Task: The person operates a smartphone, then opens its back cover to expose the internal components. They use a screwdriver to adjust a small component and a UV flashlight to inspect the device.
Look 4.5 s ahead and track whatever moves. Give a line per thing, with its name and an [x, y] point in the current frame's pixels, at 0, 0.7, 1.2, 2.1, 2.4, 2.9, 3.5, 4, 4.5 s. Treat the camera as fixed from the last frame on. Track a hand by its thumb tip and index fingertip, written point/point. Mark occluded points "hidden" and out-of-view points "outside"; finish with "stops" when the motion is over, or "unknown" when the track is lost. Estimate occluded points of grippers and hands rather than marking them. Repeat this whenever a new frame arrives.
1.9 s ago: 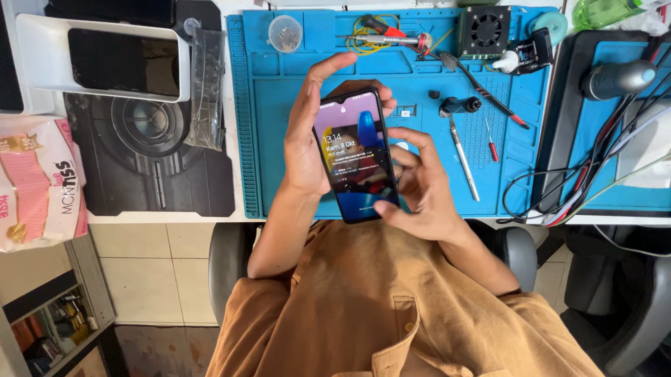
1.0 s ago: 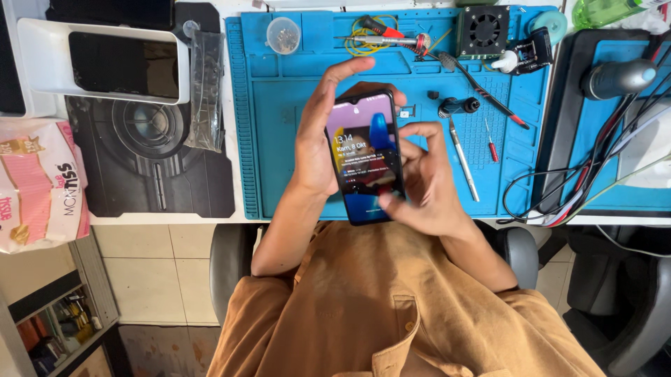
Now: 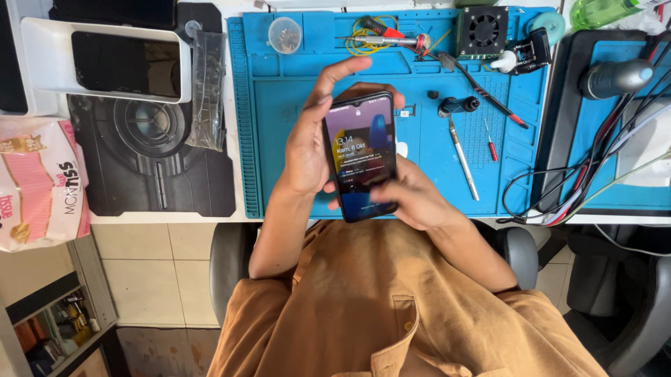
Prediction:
black smartphone with lit screen: [362, 157] [369, 163] [388, 152] [387, 152] [387, 150] [387, 149] [388, 145] [393, 137] [391, 134]
left hand: [327, 95]/[367, 68] [336, 99]/[383, 71] [367, 172]/[359, 81] [371, 168]/[360, 82] [371, 177]/[353, 78] [378, 165]/[355, 72] [399, 195]/[342, 73] [402, 217]/[342, 99] [409, 206]/[343, 104]
right hand: [374, 194]/[346, 155] [413, 145]/[344, 157] [431, 135]/[367, 140] [434, 136]/[375, 138] [435, 135]/[372, 139] [434, 131]/[372, 133] [434, 130]/[374, 126] [438, 122]/[379, 114] [437, 118]/[384, 112]

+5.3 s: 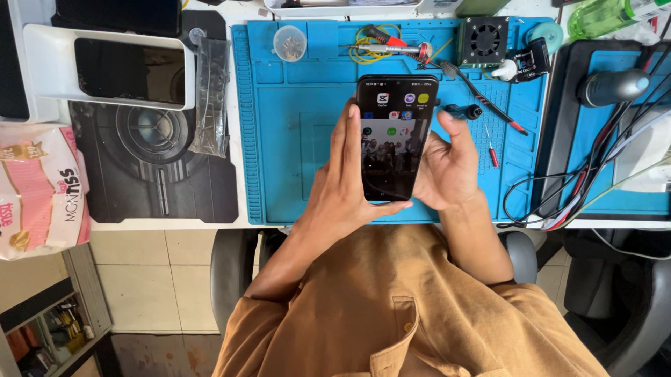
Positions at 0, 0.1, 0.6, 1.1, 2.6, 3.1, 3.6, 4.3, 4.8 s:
right hand: [447, 113]/[379, 117] [445, 110]/[380, 116] [442, 112]/[385, 111] [438, 110]/[383, 109] [435, 120]/[381, 113] stops

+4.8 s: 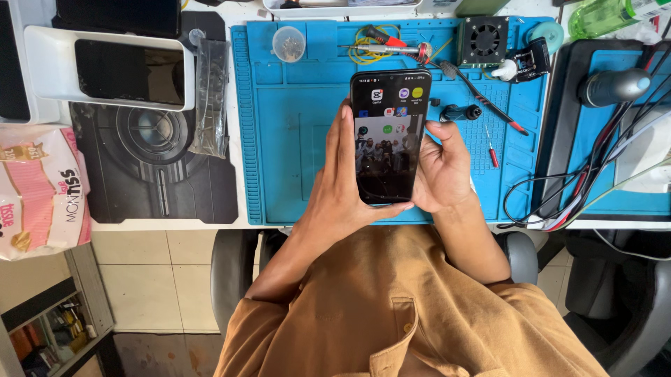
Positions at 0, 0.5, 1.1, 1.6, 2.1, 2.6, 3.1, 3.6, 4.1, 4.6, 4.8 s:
black smartphone with lit screen: [388, 136] [390, 136] [391, 137] [391, 137] [391, 137] [392, 137] [390, 137] [399, 135] [408, 133] [403, 144] [405, 144]
left hand: [407, 204]/[338, 110] [409, 205]/[341, 110] [409, 207]/[342, 110] [408, 205]/[341, 109] [407, 207]/[342, 110] [409, 206]/[342, 111] [408, 206]/[342, 112] [349, 231]/[314, 166] [419, 271]/[430, 276] [409, 264]/[419, 271] [398, 263]/[402, 266]
right hand: [436, 121]/[381, 117] [435, 120]/[383, 114] [436, 122]/[386, 114] [435, 117]/[383, 113] [438, 113]/[382, 112] [440, 111]/[381, 110] [437, 109]/[383, 107] [448, 102]/[371, 117] [460, 103]/[376, 115] [458, 114]/[372, 122] [460, 115]/[372, 124]

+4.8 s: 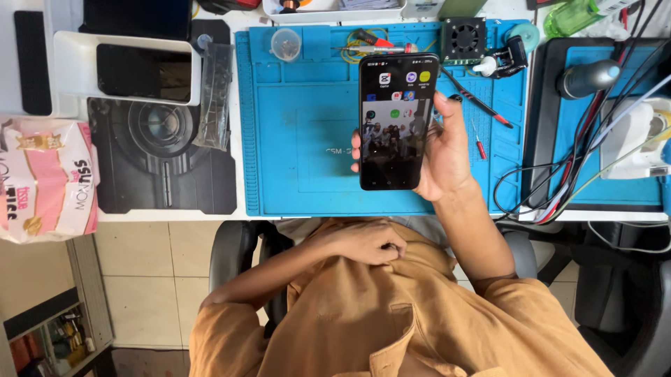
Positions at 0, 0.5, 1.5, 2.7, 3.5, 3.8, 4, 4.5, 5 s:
black smartphone with lit screen: [395, 121] [392, 125] [378, 136] [375, 138] [370, 141] stops
left hand: [396, 254]/[401, 259] [370, 176]/[319, 114] [412, 151]/[339, 65] [412, 151]/[335, 70] [408, 156]/[337, 69] [405, 157]/[330, 63] [402, 153]/[331, 66] [405, 165]/[337, 66] [404, 166]/[332, 66]
right hand: [443, 90]/[364, 105] [441, 94]/[364, 105] [419, 133]/[371, 125] [414, 129]/[367, 129] [413, 130]/[372, 133] [428, 133]/[395, 115] [404, 140]/[404, 131] [406, 143]/[418, 122] [419, 141]/[401, 133]

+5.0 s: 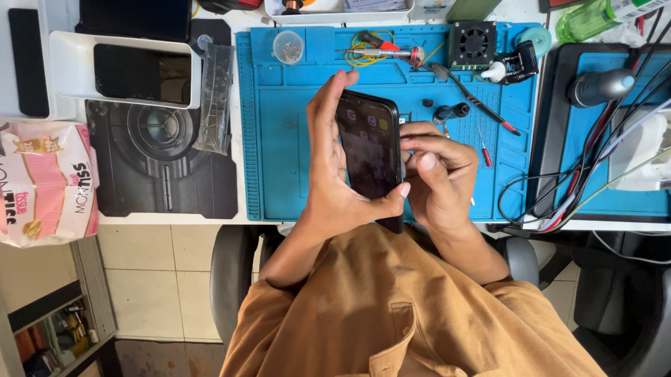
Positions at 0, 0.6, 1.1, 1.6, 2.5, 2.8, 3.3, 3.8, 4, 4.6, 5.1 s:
left hand: [408, 185]/[335, 82] [417, 167]/[339, 86] [413, 164]/[339, 89] [416, 168]/[345, 96] stops
right hand: [424, 157]/[406, 147] [415, 152]/[412, 148] [422, 133]/[423, 150] [428, 137]/[428, 150] [424, 139]/[426, 152] [425, 141]/[427, 154] [423, 140]/[425, 153] [421, 145]/[417, 148] [422, 150]/[417, 144] [430, 148]/[393, 125] [416, 146]/[367, 140]

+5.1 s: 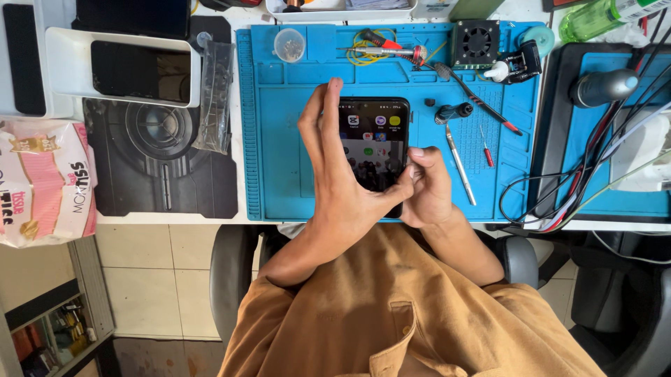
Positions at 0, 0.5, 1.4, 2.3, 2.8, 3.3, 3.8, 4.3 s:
black smartphone with lit screen: [371, 155] [376, 156] [380, 155] [379, 156] [380, 157] [383, 158] stops
left hand: [413, 168]/[330, 91] [415, 167]/[334, 94] [417, 167]/[336, 94] [417, 167]/[336, 94] [416, 169]/[338, 95] [418, 168]/[345, 96] stops
right hand: [417, 147]/[367, 140] [420, 146]/[370, 139] [421, 143]/[375, 136] [421, 144]/[375, 136] [428, 138]/[375, 132] [429, 139]/[382, 131] stops

